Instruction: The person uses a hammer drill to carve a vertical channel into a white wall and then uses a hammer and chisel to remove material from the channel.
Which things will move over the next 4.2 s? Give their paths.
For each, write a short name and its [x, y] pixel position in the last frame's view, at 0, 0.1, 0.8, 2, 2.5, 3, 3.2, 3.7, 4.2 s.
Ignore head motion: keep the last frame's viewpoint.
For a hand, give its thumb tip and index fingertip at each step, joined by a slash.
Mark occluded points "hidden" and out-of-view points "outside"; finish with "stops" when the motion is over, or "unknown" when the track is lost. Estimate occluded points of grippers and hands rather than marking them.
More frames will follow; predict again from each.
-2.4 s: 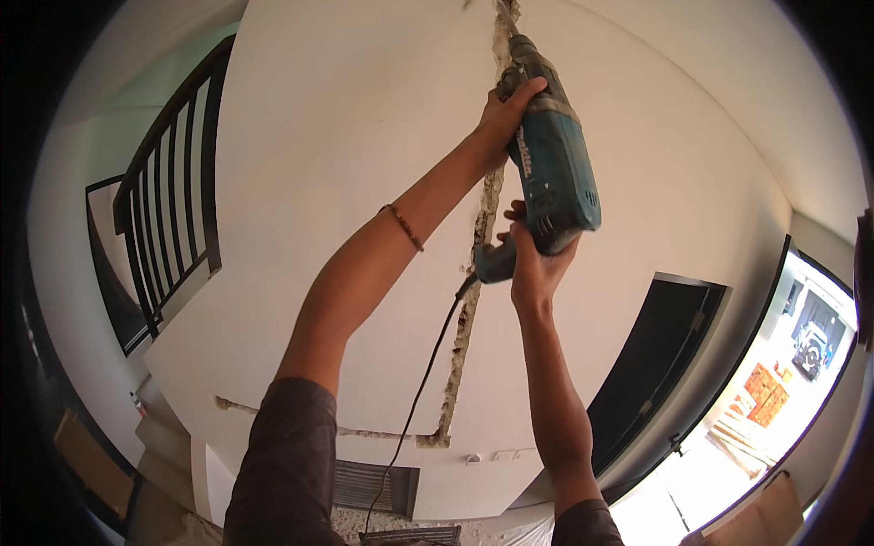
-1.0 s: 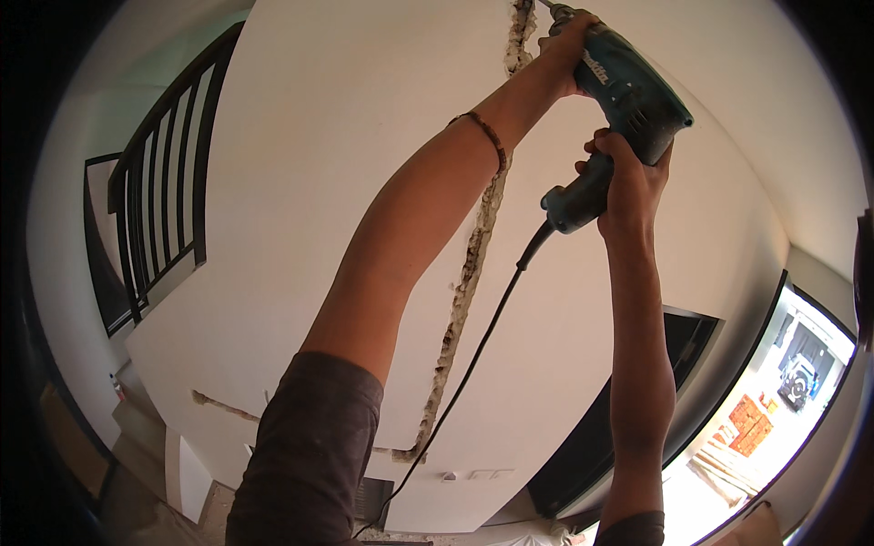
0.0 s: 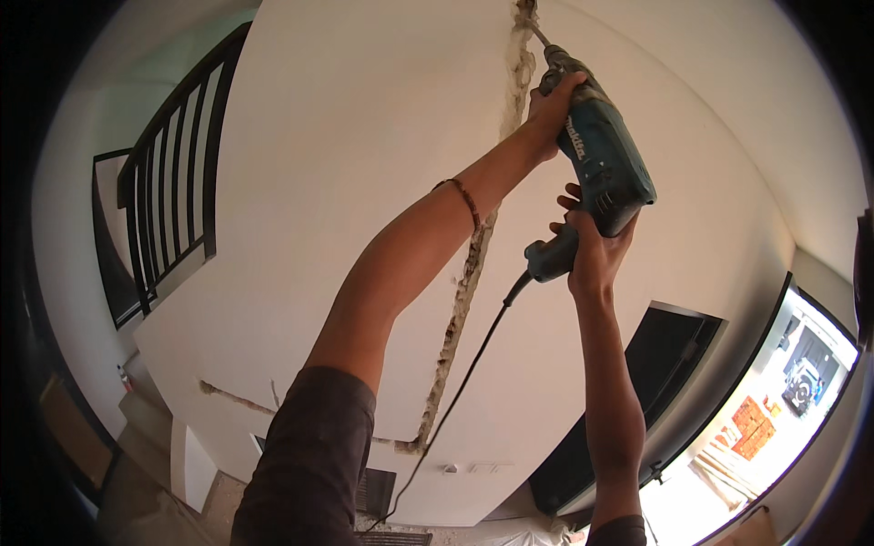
teal corded hammer drill: [601, 153] [598, 149] [611, 105] [605, 135] [581, 132] [566, 131] [554, 133] [536, 108] [521, 80]
left hand: [582, 74]/[581, 87] [578, 68]/[579, 82] [581, 19]/[597, 41] [595, 63]/[547, 73] [586, 69]/[531, 60] [584, 73]/[524, 60] [574, 81]/[508, 57] [557, 62]/[547, 78] [541, 37]/[543, 58]
right hand: [583, 212]/[613, 180] [576, 205]/[609, 175] [584, 149]/[617, 121] [584, 189]/[610, 163] [555, 175]/[572, 157] [540, 165]/[555, 153] [530, 172]/[544, 158] [510, 159]/[564, 128] [500, 139]/[552, 92]

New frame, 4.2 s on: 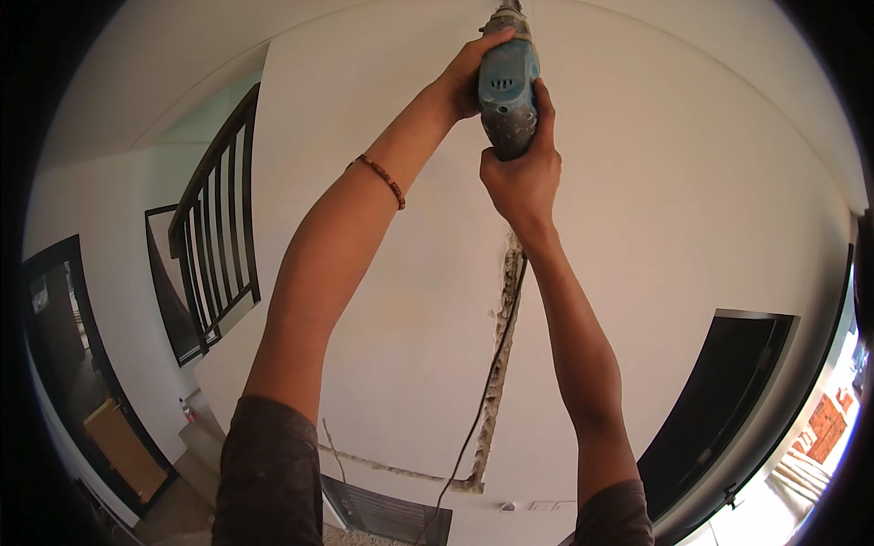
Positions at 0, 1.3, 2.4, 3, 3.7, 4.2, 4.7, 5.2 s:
teal corded hammer drill: [508, 82] [512, 127] [634, 136] [626, 140] [588, 129] [616, 130] [595, 129] [519, 145]
left hand: [514, 30]/[529, 54] [508, 53]/[535, 86] [615, 64]/[589, 81] [617, 69]/[592, 88] [586, 63]/[562, 80] [593, 56]/[590, 82] [583, 56]/[572, 78] [532, 74]/[507, 89]
right hand: [501, 152]/[542, 86] [490, 210]/[552, 146] [627, 187]/[622, 173] [625, 202]/[619, 169] [573, 181]/[584, 158] [607, 191]/[611, 170] [579, 190]/[600, 170] [481, 198]/[509, 182]

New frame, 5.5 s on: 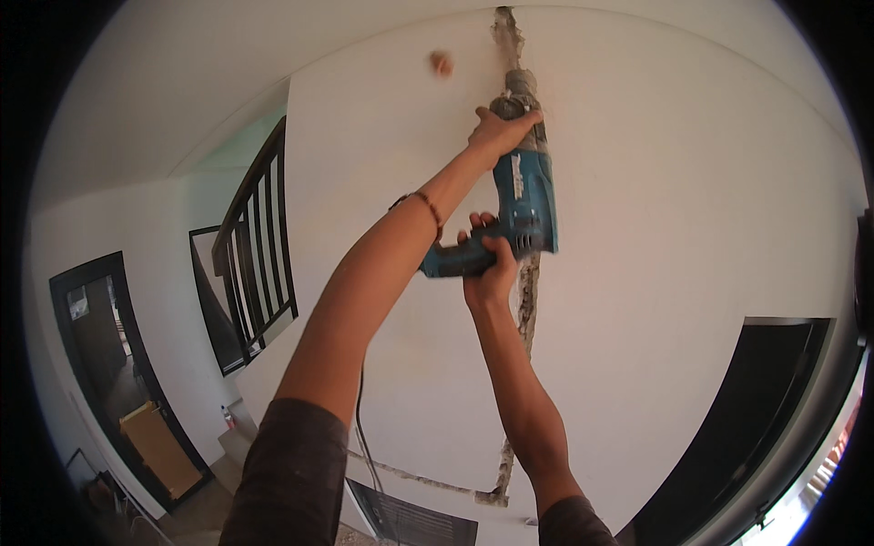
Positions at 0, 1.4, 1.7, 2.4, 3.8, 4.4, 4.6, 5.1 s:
teal corded hammer drill: [524, 188] [551, 169] [555, 175] [550, 168] [530, 161] [531, 228] [526, 289] [467, 526]
left hand: [539, 116]/[477, 118] [549, 102]/[477, 102] [559, 101]/[485, 101] [546, 95]/[474, 100] [542, 97]/[470, 81] [553, 156]/[479, 140] [549, 209]/[496, 207] [475, 533]/[469, 500]
right hand: [485, 240]/[496, 214] [538, 220]/[536, 212] [536, 226]/[535, 200] [540, 222]/[537, 203] [512, 205]/[514, 195] [506, 286]/[508, 252] [491, 361]/[499, 328] [402, 511]/[404, 497]

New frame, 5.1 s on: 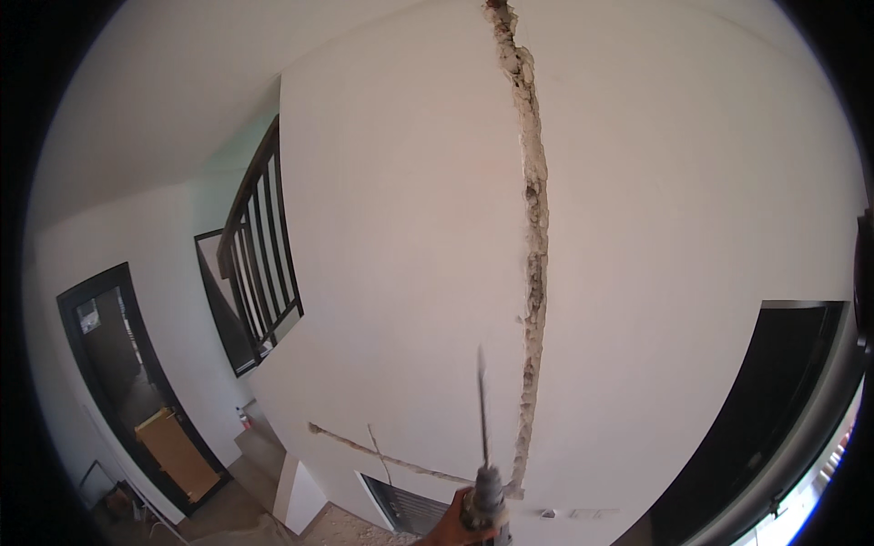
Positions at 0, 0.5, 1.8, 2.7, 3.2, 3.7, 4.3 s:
teal corded hammer drill: [486, 521] outside outside outside outside outside outside
left hand: [496, 529]/[487, 495] [378, 543]/[375, 515] outside outside outside outside outside
right hand: [418, 509]/[419, 494] [364, 530]/[366, 515] outside outside outside outside outside

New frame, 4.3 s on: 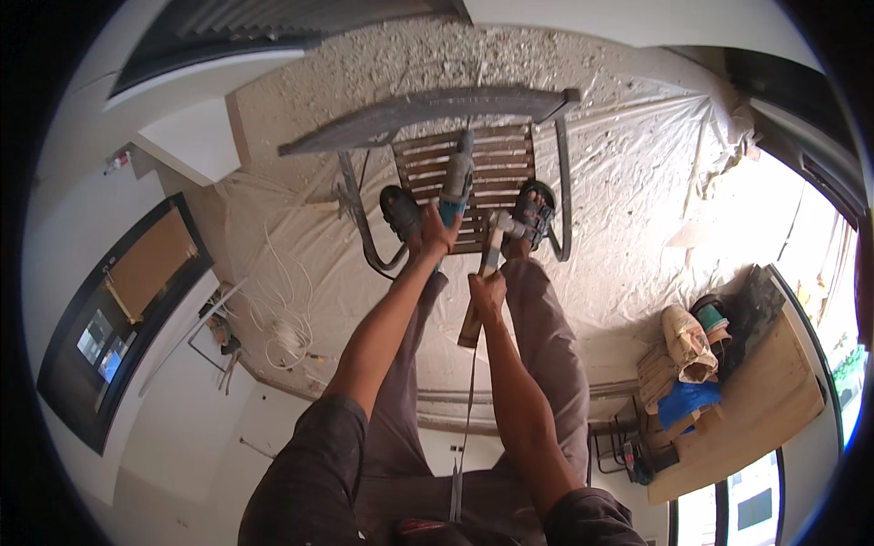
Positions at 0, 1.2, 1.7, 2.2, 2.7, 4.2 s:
teal corded hammer drill: [453, 198] [439, 422] hidden hidden hidden hidden
wooden-handled hammer: [492, 257] hidden [667, 404] hidden hidden hidden
left hand: [463, 215]/[433, 200] [228, 400]/[241, 426] unknown
right hand: [472, 274]/[481, 275] [641, 329]/[639, 343] [653, 389]/[649, 387] outside unknown

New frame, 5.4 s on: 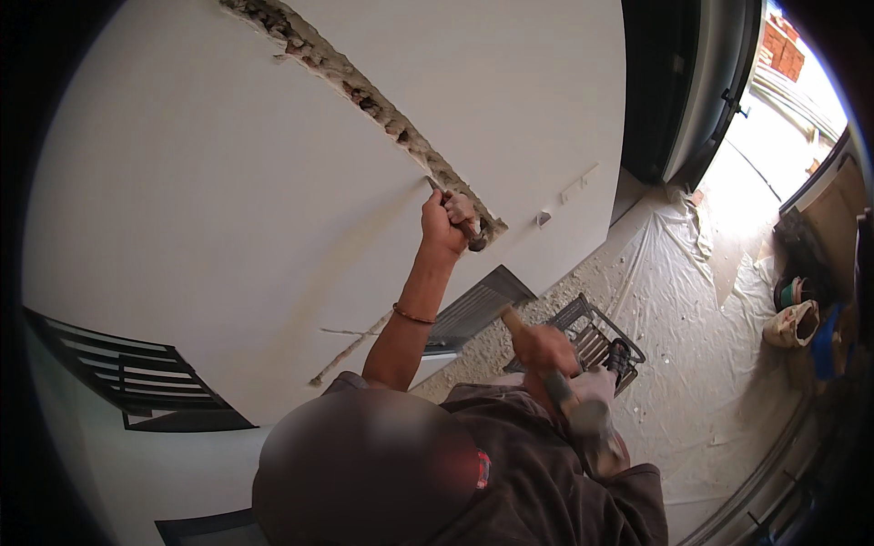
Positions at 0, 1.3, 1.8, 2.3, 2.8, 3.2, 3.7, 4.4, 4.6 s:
wooden-handled hammer: [567, 396] [501, 278] [533, 327] [485, 290] [550, 394] [519, 399] [548, 314] [498, 274] [534, 282]
metal hand chisel: [456, 214] [448, 208] [440, 211] [442, 207] [441, 205] [442, 203] [437, 223] [439, 195] [442, 196]
left hand: [435, 188]/[443, 196] [429, 185]/[439, 191] [423, 184]/[431, 191] [423, 180]/[431, 189] [424, 176]/[431, 185] [424, 172]/[430, 179] [425, 193]/[434, 201] [423, 167]/[427, 177] [423, 169]/[427, 178]
right hand: [524, 364]/[522, 348] [507, 314]/[506, 310] [540, 358]/[532, 353] [494, 333]/[504, 318] [501, 349]/[502, 327] [506, 377]/[498, 339] [550, 345]/[546, 340] [501, 312]/[510, 310] [535, 318]/[522, 321]

